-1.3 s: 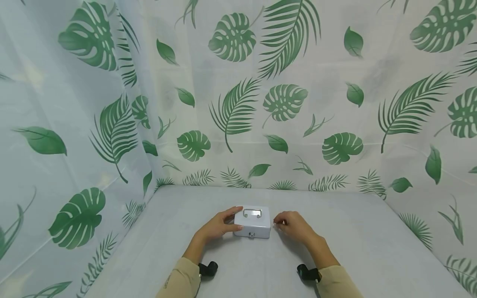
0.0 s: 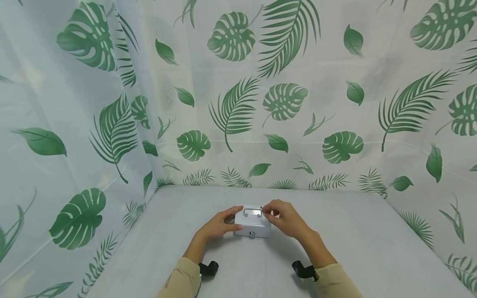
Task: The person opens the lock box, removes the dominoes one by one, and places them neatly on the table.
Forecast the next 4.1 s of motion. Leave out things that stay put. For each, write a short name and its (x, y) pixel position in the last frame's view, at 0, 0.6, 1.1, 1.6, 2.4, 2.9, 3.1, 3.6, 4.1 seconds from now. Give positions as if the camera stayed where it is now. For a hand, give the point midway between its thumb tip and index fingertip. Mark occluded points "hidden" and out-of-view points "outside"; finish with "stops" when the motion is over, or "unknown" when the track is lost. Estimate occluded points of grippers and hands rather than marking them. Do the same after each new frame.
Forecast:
small silver keys on a ring: (265, 213) (258, 219) (256, 221) (254, 229) (253, 237) stops
right hand: (271, 214) (266, 221) (265, 225) (264, 232) (264, 238) stops

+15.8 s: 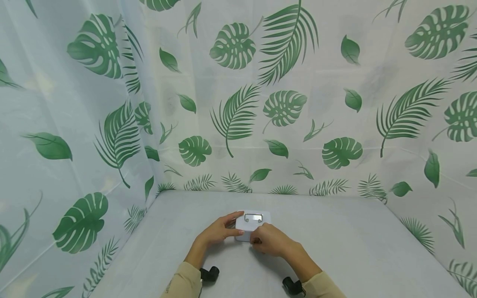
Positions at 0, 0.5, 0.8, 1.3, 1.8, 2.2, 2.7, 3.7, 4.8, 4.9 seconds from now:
right hand: (259, 245) (260, 244) (260, 244) (261, 246) (263, 248) (263, 249) (262, 246) (264, 223) (268, 231) (269, 231)

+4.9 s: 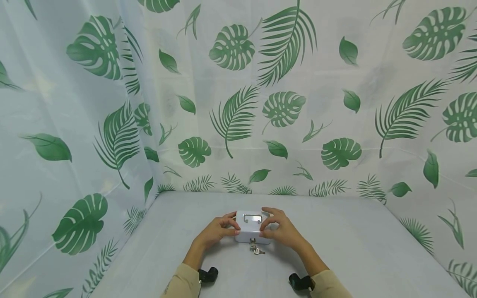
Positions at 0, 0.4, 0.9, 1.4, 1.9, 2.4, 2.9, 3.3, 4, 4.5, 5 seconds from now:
left hand: (247, 230) (246, 232) (246, 231) (246, 231) (246, 228) (246, 229) (246, 229) (246, 227) (247, 224) (248, 217) (247, 212)
right hand: (268, 232) (271, 233) (273, 235) (273, 233) (274, 231) (273, 229) (273, 228) (273, 226) (272, 224) (272, 216) (273, 212)

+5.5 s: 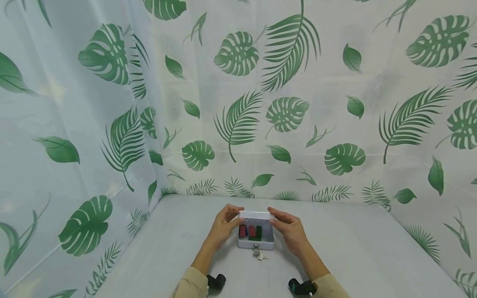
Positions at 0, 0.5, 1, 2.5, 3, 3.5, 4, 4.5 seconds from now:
left hand: (250, 216) (250, 213) (250, 211) (250, 204) (250, 201) (250, 199) stops
right hand: (278, 215) (280, 213) (279, 211) (279, 205) (279, 203) (278, 200) stops

